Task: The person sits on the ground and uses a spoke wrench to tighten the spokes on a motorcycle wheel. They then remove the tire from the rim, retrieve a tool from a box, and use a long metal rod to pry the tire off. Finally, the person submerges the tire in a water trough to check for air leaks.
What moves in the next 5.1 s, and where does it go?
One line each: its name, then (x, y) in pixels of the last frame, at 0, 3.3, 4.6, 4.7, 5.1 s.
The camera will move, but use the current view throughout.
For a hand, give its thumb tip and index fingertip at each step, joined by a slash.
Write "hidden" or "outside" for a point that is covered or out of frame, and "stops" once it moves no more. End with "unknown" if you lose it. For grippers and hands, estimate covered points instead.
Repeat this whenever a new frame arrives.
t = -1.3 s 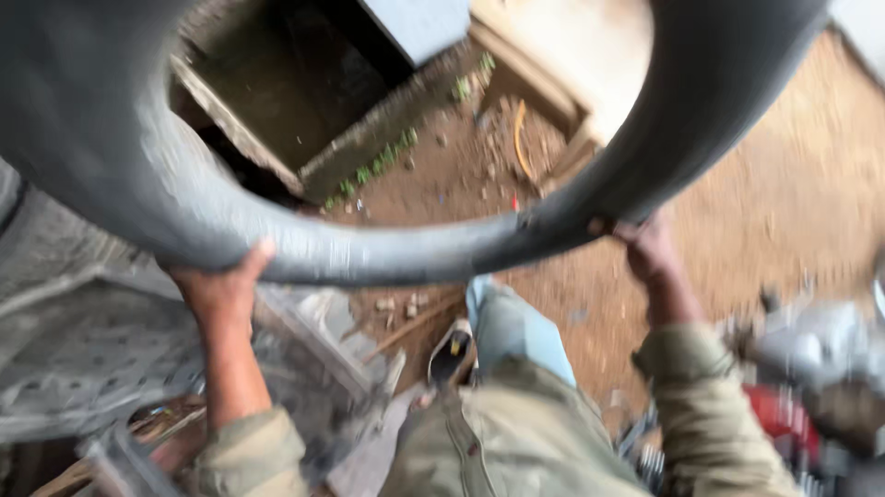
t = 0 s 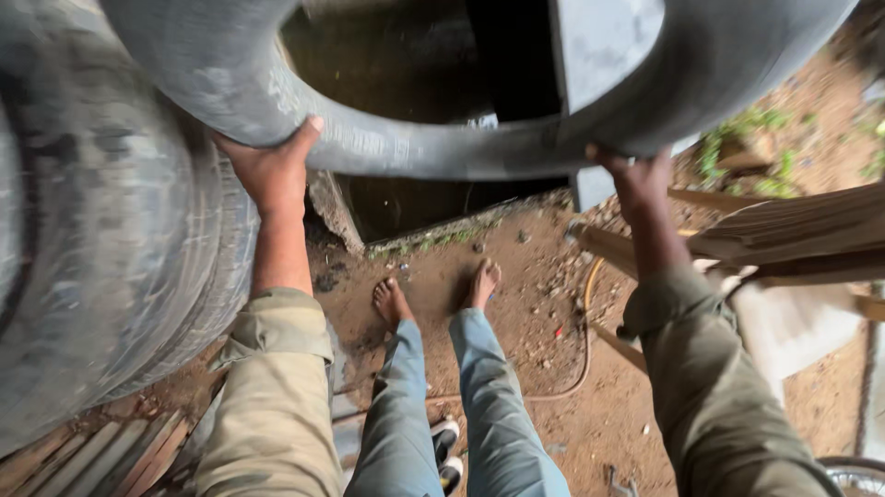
black inflated inner tube with blue stripes: (463, 152) (481, 122) (509, 160) (503, 153) (517, 150)
left hand: (314, 124)/(216, 101) (326, 54)/(288, 38) (392, 86)/(372, 92) (394, 84)/(374, 90) (398, 85)/(350, 73)
right hand: (592, 154)/(635, 122) (593, 115)/(644, 83) (603, 50)/(620, 42) (569, 85)/(587, 71) (473, 160)/(457, 134)

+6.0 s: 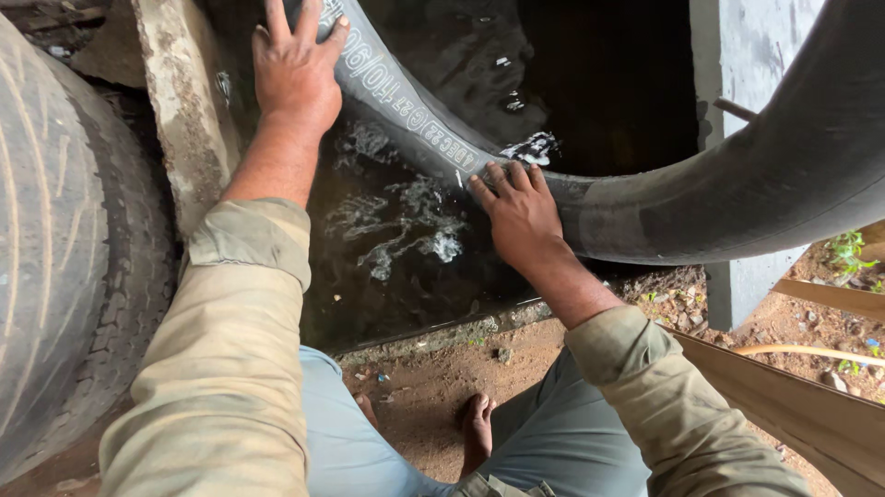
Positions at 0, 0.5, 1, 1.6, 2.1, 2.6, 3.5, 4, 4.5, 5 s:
black inflated inner tube with blue stripes: (588, 218) (588, 222) (590, 225) (609, 192) (606, 166) (559, 185) (588, 237) (595, 237) (587, 233) (586, 213)
left hand: (321, 67)/(345, 20) (325, 63)/(341, 23) (335, 73)/(345, 33) (368, 127)/(361, 76) (396, 158)/(383, 110) (379, 148)/(371, 109) (327, 113)/(322, 75) (348, 125)/(332, 91) (348, 116)/(337, 91) (370, 118)/(348, 94)
right hand: (502, 212)/(474, 172) (500, 215)/(469, 178) (506, 221)/(472, 180) (535, 212)/(510, 170) (520, 199)/(491, 156) (446, 195)/(399, 155) (515, 256)/(465, 211) (517, 251)/(476, 212) (488, 243)/(452, 194) (473, 210)/(440, 164)

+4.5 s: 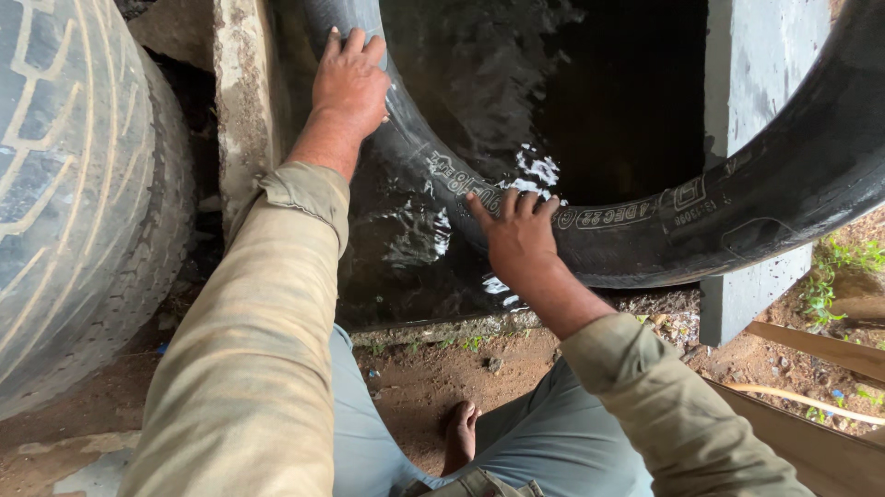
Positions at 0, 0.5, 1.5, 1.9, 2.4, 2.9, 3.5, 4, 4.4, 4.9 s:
black inflated inner tube with blue stripes: (595, 244) (594, 227) (613, 240) (529, 238) (577, 234) (566, 231) (573, 234) (604, 213) (619, 202) (637, 204)
left hand: (385, 110)/(378, 85) (404, 116)/(387, 91) (394, 123)/(381, 82) (382, 109)/(367, 48) (382, 118)/(358, 32) (379, 100)/(330, 100) (388, 113)/(376, 125) (418, 134)/(429, 142) (429, 151)/(446, 151) (445, 138)/(416, 135)
right hand: (501, 243)/(473, 193) (490, 212)/(465, 165) (537, 241)/(501, 188) (579, 261)/(536, 203) (480, 267)/(456, 187) (470, 240)/(440, 175) (471, 223)/(439, 171) (525, 220)/(488, 176) (548, 220)/(500, 181) (568, 214)/(521, 182)

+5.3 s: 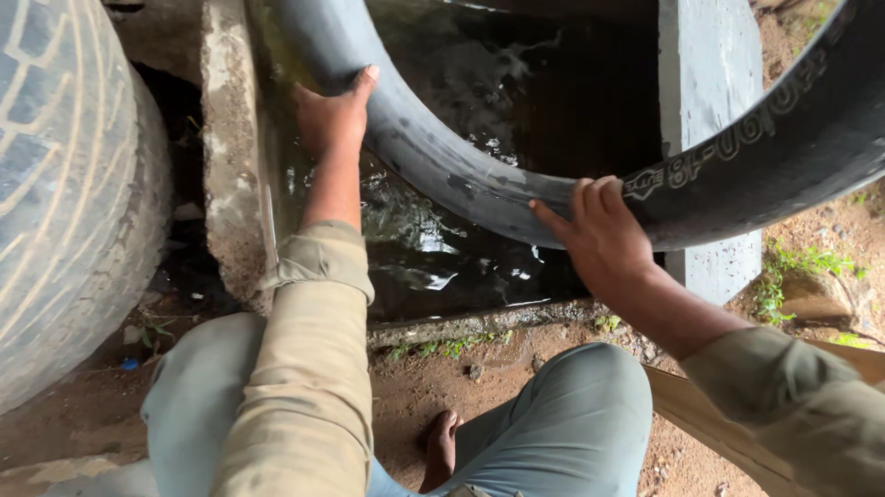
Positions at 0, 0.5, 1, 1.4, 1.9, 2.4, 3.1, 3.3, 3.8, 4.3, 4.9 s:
black inflated inner tube with blue stripes: (553, 210) (550, 194) (535, 207) (570, 208) (562, 204) (529, 189) (587, 201) (565, 200) (587, 215) (586, 217) (573, 219)
left hand: (375, 75)/(300, 89) (384, 104)/(325, 115) (387, 114)/(333, 119) (390, 114)/(337, 119) (398, 111)/(344, 115) (420, 126)/(396, 133) (459, 157)/(447, 172) (442, 148)/(437, 158) (351, 70)/(295, 77) (367, 101)/(320, 106) (371, 103)/(325, 104)
right hand: (575, 233)/(537, 198) (598, 233)/(567, 191) (579, 227)/(549, 180) (507, 228)/(471, 188) (495, 212)/(467, 178) (535, 219)/(505, 181) (517, 216)/(480, 165) (486, 202)/(452, 158) (522, 231)/(478, 192) (526, 236)/(489, 198) (514, 231)/(487, 197)

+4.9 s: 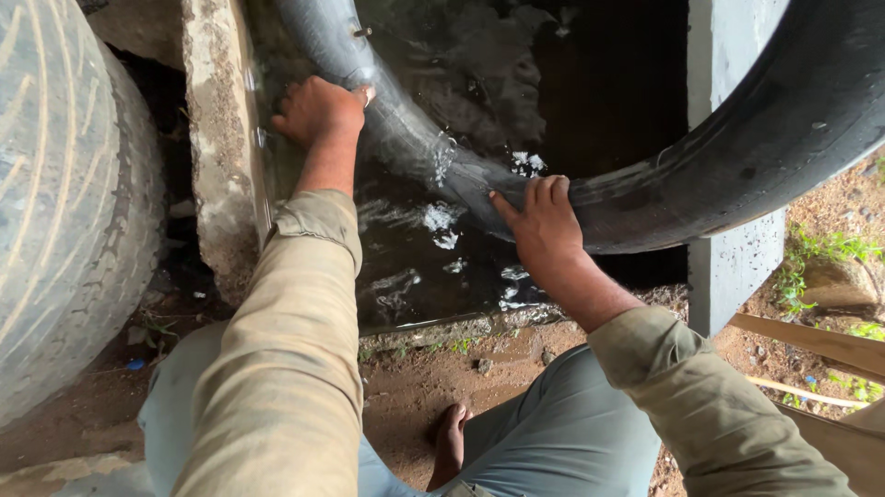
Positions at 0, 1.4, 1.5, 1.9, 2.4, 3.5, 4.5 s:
black inflated inner tube with blue stripes: (588, 214) (566, 202) (559, 202) (553, 206) (563, 187) outside (451, 232)
left hand: (371, 93)/(322, 95) (438, 162)/(359, 77) (439, 163)/(361, 80) (434, 161)/(364, 84) (454, 151)/(376, 77) unknown
right hand: (524, 227)/(495, 191) (669, 195)/(620, 153) (666, 199)/(620, 155) (625, 222)/(597, 173) (753, 173)/(839, 147) (772, 208)/outside (527, 292)/(516, 226)

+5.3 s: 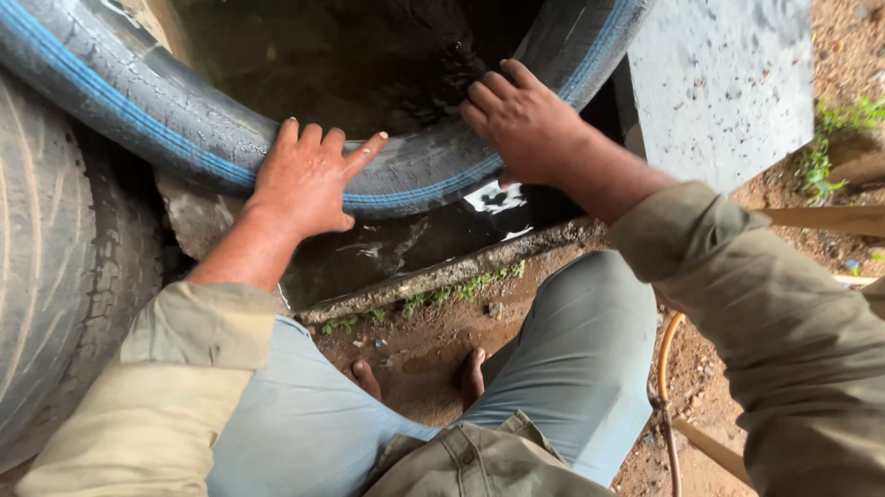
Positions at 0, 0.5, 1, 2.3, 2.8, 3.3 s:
black inflated inner tube with blue stripes: (401, 173) (402, 163) (372, 147) (380, 125) stops
left hand: (345, 223)/(380, 133) (340, 206)/(379, 132) (275, 161)/(326, 115) (314, 124)/(335, 87) stops
right hand: (509, 187)/(462, 100) (527, 156)/(485, 74) (466, 157)/(438, 82) (467, 143)/(416, 72) unknown

